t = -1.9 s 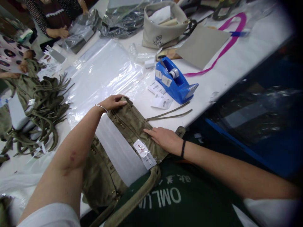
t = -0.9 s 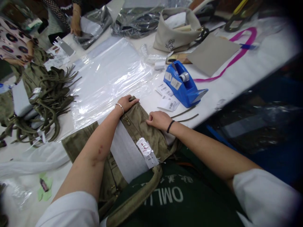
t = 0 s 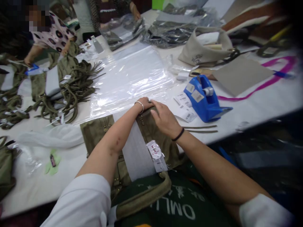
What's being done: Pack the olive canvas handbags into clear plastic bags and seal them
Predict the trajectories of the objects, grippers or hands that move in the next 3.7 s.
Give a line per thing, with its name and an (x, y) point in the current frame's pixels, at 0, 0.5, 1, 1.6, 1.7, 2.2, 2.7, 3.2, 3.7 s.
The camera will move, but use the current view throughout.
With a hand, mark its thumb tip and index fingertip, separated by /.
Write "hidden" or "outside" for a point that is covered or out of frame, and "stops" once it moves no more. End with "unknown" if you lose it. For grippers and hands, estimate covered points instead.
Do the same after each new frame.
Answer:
olive canvas handbag with white paper band: (135, 151) (132, 150) (125, 151) (112, 164) (112, 160) (124, 148) stops
clear plastic bag: (130, 79) (130, 79) (130, 79) (130, 79) (130, 79) (130, 79) (130, 79) (128, 81) (123, 84)
left hand: (157, 105)/(149, 104) (151, 102)/(146, 105) (135, 102)/(134, 102) (96, 121)/(97, 125) (97, 122)/(97, 124) (106, 111)/(108, 109) (119, 100)/(119, 99) (114, 86)/(115, 89) (123, 98)/(123, 103)
right hand: (155, 113)/(154, 104) (147, 119)/(149, 108) (144, 111)/(148, 100) (144, 111)/(149, 101) (144, 111)/(149, 101) (144, 111)/(148, 101) (145, 110)/(148, 101) (145, 110)/(148, 101) (130, 113)/(126, 110)

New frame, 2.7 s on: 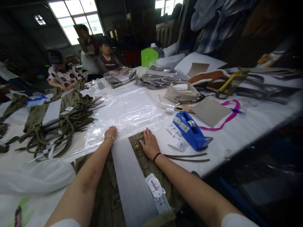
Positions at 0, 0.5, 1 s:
left hand: (116, 129)/(116, 128) (113, 117)/(114, 120) (123, 129)/(122, 134)
right hand: (141, 140)/(144, 130) (142, 140)/(144, 131) (128, 144)/(124, 141)

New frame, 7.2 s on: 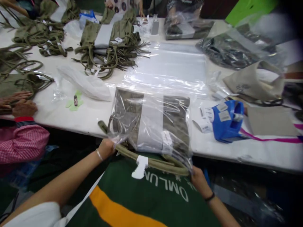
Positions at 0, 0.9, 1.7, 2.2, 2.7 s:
olive canvas handbag with white paper band: (151, 126) (157, 107) (160, 103) (155, 100) hidden
clear plastic bag: (151, 125) (155, 111) (158, 105) (150, 114) (142, 117)
left hand: (119, 143)/(119, 143) (111, 110)/(112, 106) (106, 120)/(107, 112) (103, 145)/(103, 133) (112, 137)/(117, 142)
right hand: (184, 168)/(181, 166) (133, 139)/(120, 136) (145, 116)/(141, 108) (140, 109)/(138, 103) unknown

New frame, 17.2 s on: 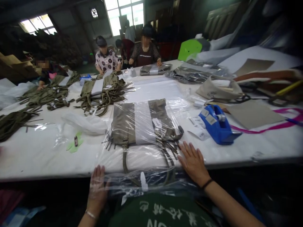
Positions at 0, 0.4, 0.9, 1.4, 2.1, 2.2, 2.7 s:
clear plastic bag: (143, 144) (144, 143) (144, 151) (144, 142) stops
white barcode label: (199, 133) (199, 133) (199, 133) (197, 131) (155, 147) (152, 147) (146, 147)
left hand: (108, 179)/(106, 167) (93, 173)/(93, 167) (103, 169)/(102, 168) unknown
right hand: (179, 156)/(178, 144) (195, 167)/(200, 156) (204, 180)/(202, 169) (201, 136)/(203, 129) (158, 153)/(158, 139) (155, 154)/(156, 141) (152, 152)/(150, 150)

